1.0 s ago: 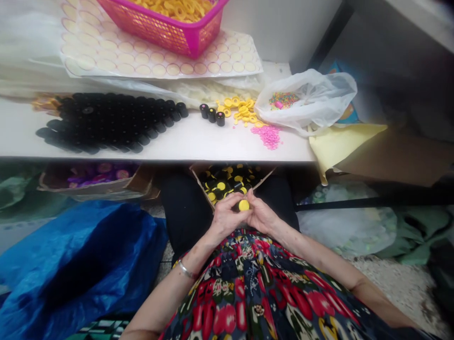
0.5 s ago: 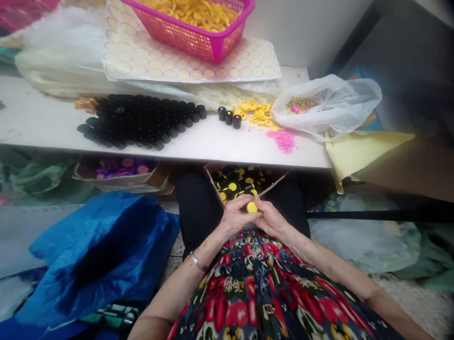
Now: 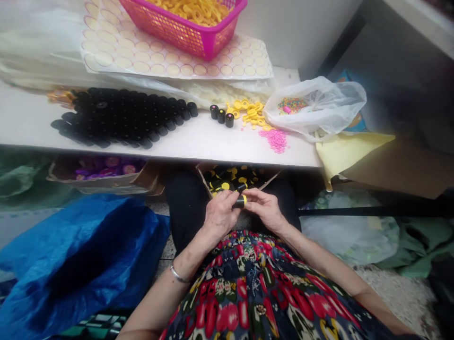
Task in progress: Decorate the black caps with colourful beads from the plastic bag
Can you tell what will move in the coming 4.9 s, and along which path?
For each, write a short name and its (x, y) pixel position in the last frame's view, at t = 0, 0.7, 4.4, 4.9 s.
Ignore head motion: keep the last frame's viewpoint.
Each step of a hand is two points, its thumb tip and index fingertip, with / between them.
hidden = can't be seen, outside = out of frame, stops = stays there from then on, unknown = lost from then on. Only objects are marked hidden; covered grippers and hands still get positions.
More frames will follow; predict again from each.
left hand: (239, 204)/(242, 197) (246, 211)/(252, 200) unknown

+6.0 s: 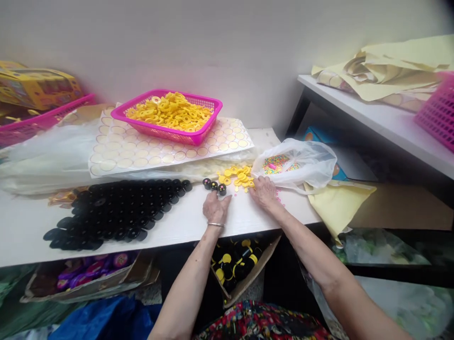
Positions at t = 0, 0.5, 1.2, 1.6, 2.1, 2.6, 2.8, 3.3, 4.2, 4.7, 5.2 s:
black cylindrical cap: (222, 190) (223, 193) (229, 212) (229, 211) (226, 213) (225, 213) (227, 213) (230, 213) (229, 216) (244, 241) hidden
yellow hinged plastic lid: hidden hidden (243, 209) (244, 209) (229, 210) (227, 210) (227, 211) (232, 210) (231, 212) (246, 238) (254, 257)
left hand: (229, 195)/(221, 195) (227, 194)/(224, 200) (232, 216)/(229, 215) (234, 216)/(230, 214) (232, 216)/(228, 219) (230, 218)/(229, 217) (224, 212)/(228, 208) (228, 206)/(230, 208) (230, 207)/(232, 208) (254, 246)/(250, 231) (258, 260)/(258, 253)
right hand: (251, 188)/(253, 186) (253, 183)/(250, 185) (250, 205)/(247, 208) (246, 210)/(244, 212) (230, 214)/(230, 212) (229, 214)/(230, 214) (228, 213)/(228, 213) (235, 207)/(240, 200) (229, 203)/(231, 207) (261, 232)/(244, 226) (256, 265)/(244, 246)

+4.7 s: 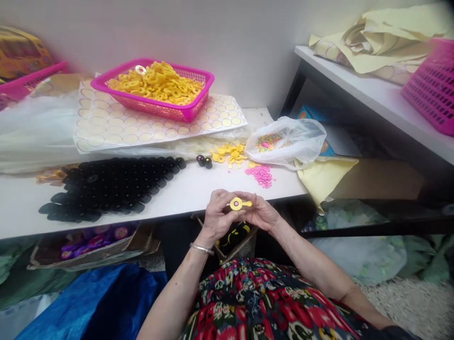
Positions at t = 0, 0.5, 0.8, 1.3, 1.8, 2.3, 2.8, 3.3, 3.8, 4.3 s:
black cylindrical cap: (236, 206) hidden hidden hidden (239, 228) (245, 230) (240, 234) (235, 238) (237, 227) (235, 223)
yellow hinged plastic lid: (238, 204) (245, 220) (247, 227) (243, 239) (243, 228) (248, 229) (244, 232) (239, 237) (243, 223) (239, 219)
left hand: (245, 210)/(241, 198) (249, 223)/(249, 217) (251, 234)/(251, 229) (241, 244)/(244, 245) (239, 232)/(244, 223) (244, 235)/(252, 224) (253, 236)/(251, 232) (242, 233)/(248, 227) (243, 229)/(245, 221) (239, 226)/(241, 220)
right hand: (252, 197)/(236, 195) (246, 224)/(236, 211) (244, 238)/(235, 224) (236, 257)/(230, 243) (245, 231)/(231, 221) (248, 227)/(239, 226) (241, 230)/(233, 223) (238, 234)/(232, 227) (247, 222)/(234, 219) (237, 223)/(235, 222)

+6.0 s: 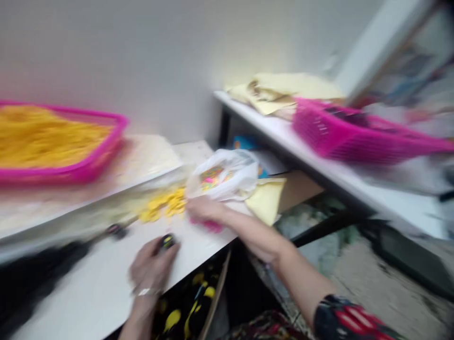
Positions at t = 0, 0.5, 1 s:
black cylindrical cap: (167, 243) (171, 241) (175, 239)

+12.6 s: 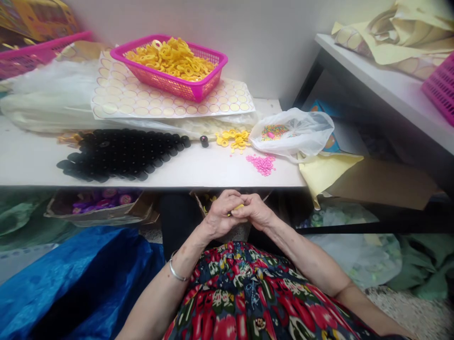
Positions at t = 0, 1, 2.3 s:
black cylindrical cap: (231, 212) (229, 212) (220, 214)
yellow hinged plastic lid: (238, 208) (234, 210) (223, 214)
left hand: (249, 220)/(248, 210) (233, 216)/(234, 194) (232, 216)/(231, 206)
right hand: (233, 218)/(230, 209) (233, 221)/(223, 204) (223, 207)/(222, 208)

